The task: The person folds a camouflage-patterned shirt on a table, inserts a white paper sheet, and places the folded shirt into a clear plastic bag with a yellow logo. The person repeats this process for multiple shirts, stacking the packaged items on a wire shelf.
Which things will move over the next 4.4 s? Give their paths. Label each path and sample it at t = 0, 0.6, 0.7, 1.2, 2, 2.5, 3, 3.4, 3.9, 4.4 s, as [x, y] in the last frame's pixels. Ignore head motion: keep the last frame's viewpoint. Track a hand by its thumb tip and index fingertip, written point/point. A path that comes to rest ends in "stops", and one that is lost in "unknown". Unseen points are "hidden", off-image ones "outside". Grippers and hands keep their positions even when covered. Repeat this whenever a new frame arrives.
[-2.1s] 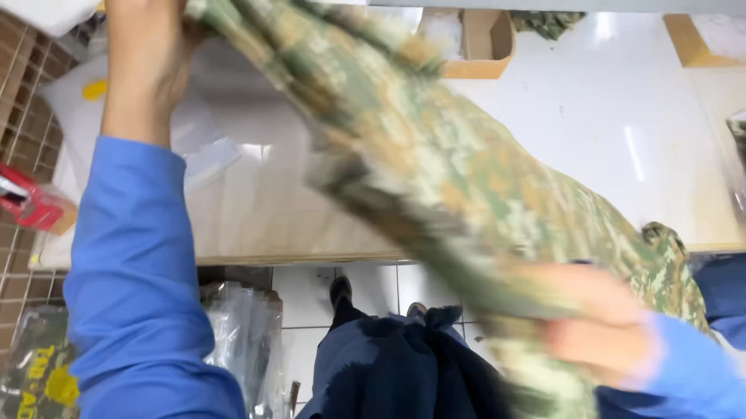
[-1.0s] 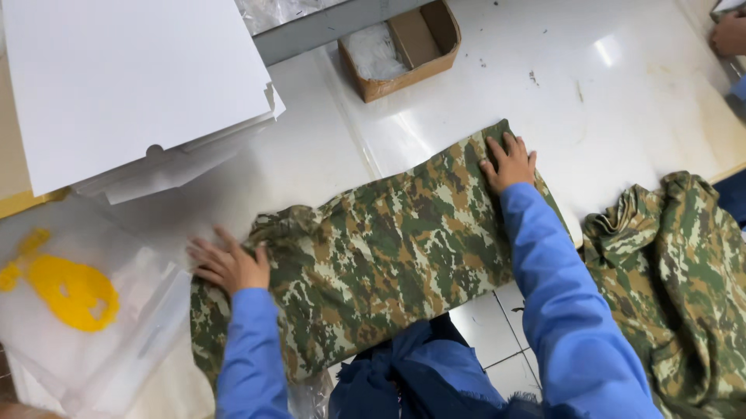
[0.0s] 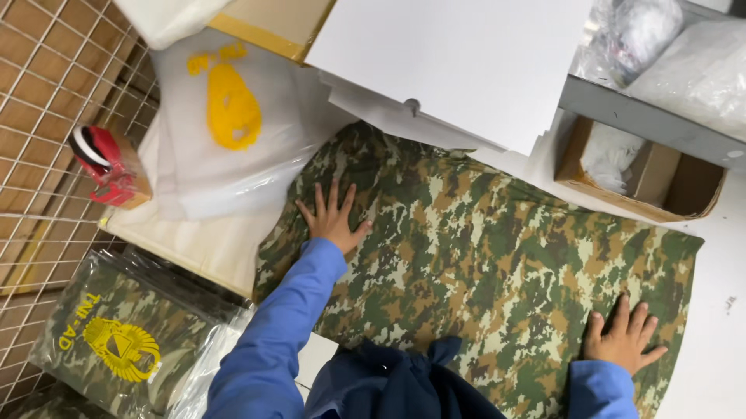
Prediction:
camouflage T-shirt: [466, 262] [450, 248] [448, 244] [514, 222] [514, 222] [514, 222] [556, 262] [484, 292] [464, 293] [448, 301]
white paper sheet: [455, 58] [440, 35] [443, 17] [426, 314] [364, 255] [370, 251] [357, 250] [325, 293] [294, 219] [294, 219]
left hand: [372, 227]/[353, 190] [322, 280]/[305, 243] [323, 280]/[306, 243] [305, 252]/[346, 244] [288, 226]/[286, 220] [321, 229]/[320, 200] [330, 232]/[324, 199] [309, 229]/[310, 193] [314, 218]/[314, 229] [303, 224]/[306, 222]
right hand: [598, 317]/[625, 303] [440, 100]/[450, 64] [475, 78]/[468, 62] [528, 367]/[489, 351] [443, 265]/[463, 256] [440, 271]/[467, 259] [390, 151]/[419, 148] [368, 302]/[357, 298] [616, 256]/[605, 220] [620, 380]/[621, 353]

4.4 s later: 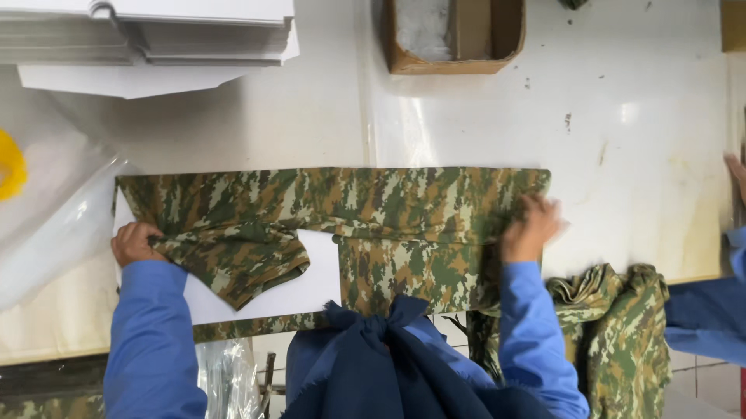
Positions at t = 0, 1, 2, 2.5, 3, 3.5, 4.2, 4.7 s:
camouflage T-shirt: [361, 233] [365, 209] [375, 196] [382, 217] [367, 211] [351, 212] [382, 211] [377, 210]
left hand: [162, 237]/[164, 234] [207, 272]/[186, 246] [214, 213]/[218, 209] [309, 275]/[308, 230] [303, 266]/[300, 253] [302, 224]/[286, 221] [186, 225]/[178, 227] [201, 239]/[183, 228]
right hand: [516, 225]/[509, 202] [282, 296]/[266, 302] [297, 250]/[299, 230] [518, 310]/[537, 300] [511, 298]/[507, 302] [512, 221]/[523, 197] [189, 247]/[182, 237] [183, 222]/[194, 210]

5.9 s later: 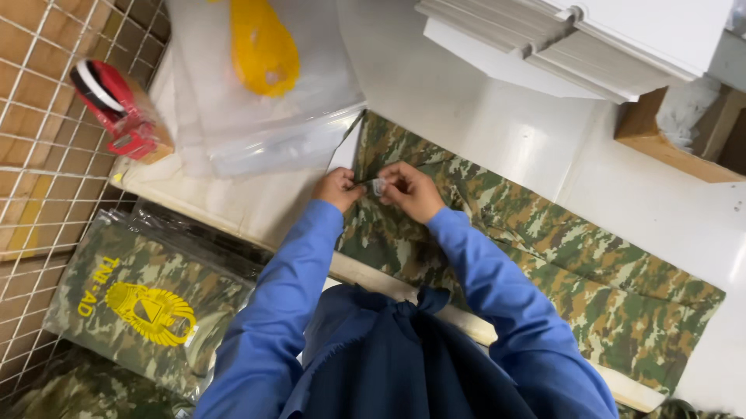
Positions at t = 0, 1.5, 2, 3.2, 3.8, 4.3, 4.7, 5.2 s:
camouflage T-shirt: [519, 244] [557, 259] [512, 251] [479, 222] [488, 216] [492, 209] [501, 211] [505, 221]
white paper sheet: [346, 149] [346, 149] [346, 149] hidden hidden hidden hidden [491, 145]
small clear plastic clip: [378, 186] [343, 178] [363, 185] hidden hidden hidden hidden hidden
left hand: [369, 194]/[358, 180] [371, 196]/[357, 175] [427, 232]/[412, 186] [408, 247]/[416, 226] [422, 153]/[432, 125] [467, 114]/[444, 99] [443, 150]/[439, 137] [445, 158]/[436, 159]
right hand: [388, 191]/[384, 181] [343, 190]/[348, 188] [663, 321]/[700, 339] [534, 162]/[533, 156] [548, 146]/[550, 146] [550, 149]/[560, 145] [528, 174]/[530, 155] [555, 174]/[547, 183]

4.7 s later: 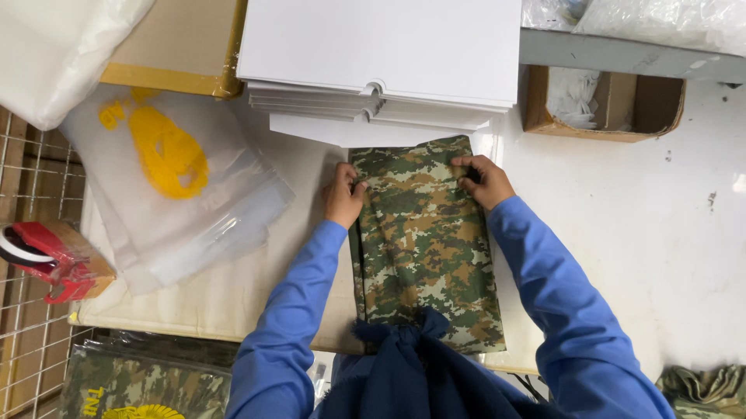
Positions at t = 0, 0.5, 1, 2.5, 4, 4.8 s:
camouflage T-shirt: [425, 242] [426, 254] [424, 252] [484, 276] stops
clear plastic bag with yellow logo: [173, 161] [173, 161] [173, 161] [173, 161] [254, 186] [275, 178]
left hand: [366, 190]/[358, 181] [364, 202]/[361, 203] [362, 198]/[345, 196] [401, 303]/[380, 279] [324, 262]/[309, 256] [265, 229]/[273, 231]
right hand: [456, 187]/[451, 169] [476, 182]/[474, 191] [465, 175]/[470, 168] [464, 263]/[462, 236] [311, 244]/[315, 245] [321, 240]/[327, 239]

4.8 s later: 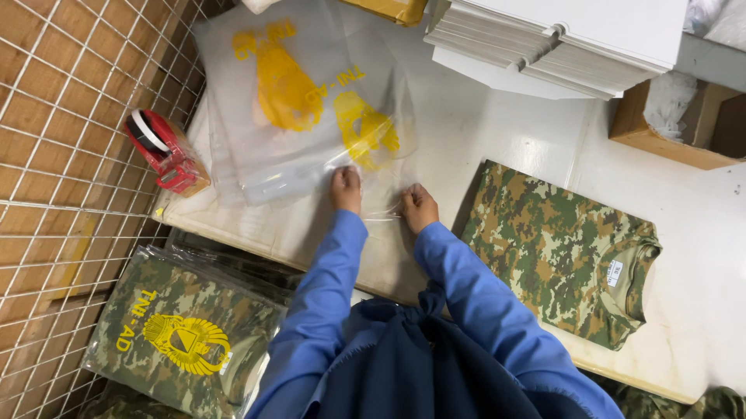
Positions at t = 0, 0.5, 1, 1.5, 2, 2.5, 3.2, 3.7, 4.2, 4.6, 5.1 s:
camouflage T-shirt: [559, 250] [538, 246] [560, 282] [579, 268] [609, 253] [574, 240] [522, 250] [530, 221] [547, 221] [539, 222] [549, 234]
clear plastic bag with yellow logo: [365, 130] [414, 125] [458, 150] [467, 139] [469, 148] [462, 144] [523, 229] [528, 225] [539, 227] [535, 229] [550, 240]
left hand: [358, 166]/[362, 171] [420, 203]/[433, 194] [481, 224]/[497, 205] [450, 236]/[438, 240] [480, 243]/[472, 250] [458, 220]/[453, 226] [452, 328]/[444, 331] [466, 347]/[465, 341] [510, 287]/[503, 271] [509, 290]/[510, 271] [485, 324]/[475, 304]
right hand: [403, 191]/[406, 194] [526, 183]/[539, 171] [538, 209]/[538, 209] [567, 207]/[577, 197] [488, 253]/[486, 233] [551, 155]/[559, 147] [584, 328]/[589, 327] [591, 299]/[602, 303] [616, 285]/[614, 280] [640, 339]/[640, 325] [618, 287]/[627, 271]

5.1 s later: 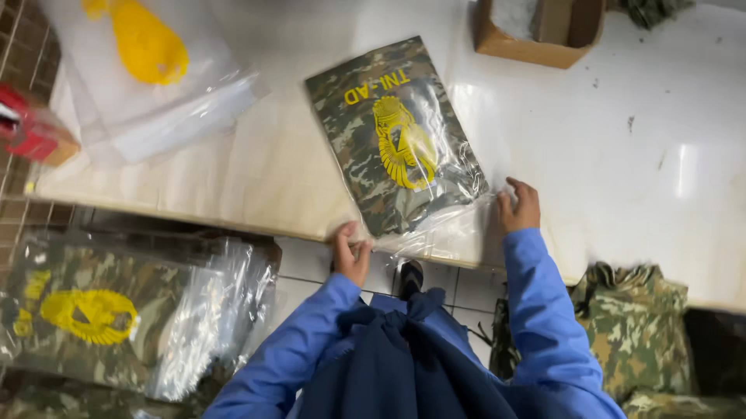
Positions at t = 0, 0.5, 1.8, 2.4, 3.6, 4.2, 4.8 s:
camouflage T-shirt: [396, 137] [334, 211] [52, 321] [65, 305] [65, 305] [65, 305] hidden
clear plastic bag with yellow logo: [402, 145] [338, 220] [67, 323] [73, 306] [73, 306] [73, 306] hidden
camouflage T-shirt: [103, 368] [103, 368] outside outside [182, 361] [436, 191] [489, 212]
left hand: [372, 246]/[363, 230] [321, 308]/[312, 300] [55, 372]/[49, 367] [3, 390]/[12, 381] outside [220, 150]/[258, 149] [169, 186]/[172, 191]
right hand: [495, 195]/[502, 180] [420, 254]/[416, 231] [158, 317]/[130, 304] [269, 324]/[255, 319] outside/[286, 394] [383, 352]/[367, 317] [628, 242]/[625, 222]

